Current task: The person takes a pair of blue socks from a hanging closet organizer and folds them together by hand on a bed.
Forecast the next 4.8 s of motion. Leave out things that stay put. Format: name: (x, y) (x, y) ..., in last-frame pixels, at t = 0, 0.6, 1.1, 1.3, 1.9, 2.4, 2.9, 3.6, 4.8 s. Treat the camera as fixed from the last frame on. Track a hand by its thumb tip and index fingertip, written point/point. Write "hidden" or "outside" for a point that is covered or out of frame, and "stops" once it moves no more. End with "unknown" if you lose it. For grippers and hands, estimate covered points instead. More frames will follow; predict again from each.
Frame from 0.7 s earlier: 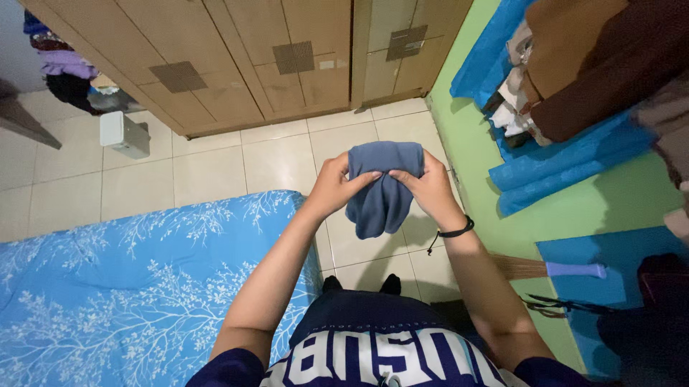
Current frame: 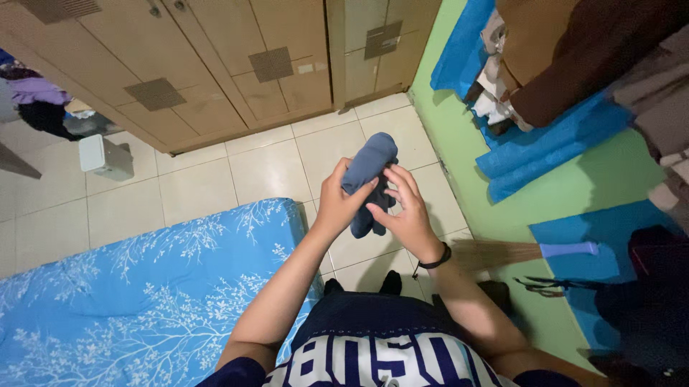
blue socks: (369, 177) (400, 189) (425, 208) (434, 217) (496, 245) (555, 265) (617, 293) (682, 320) (641, 292)
left hand: (375, 181)/(362, 174) (388, 203)/(391, 193) (412, 211)/(411, 189) (423, 216)/(418, 184) (486, 245)/(505, 197) (564, 273)/(569, 255) (621, 297)/(631, 279) (684, 323)/outside (623, 282)/(650, 276)
right hand: (370, 207)/(385, 167) (392, 203)/(413, 178) (429, 217)/(445, 195) (440, 228)/(457, 205) (498, 254)/(515, 232) (558, 273)/(579, 256) (617, 301)/(645, 287) outside (578, 299)/(614, 294)

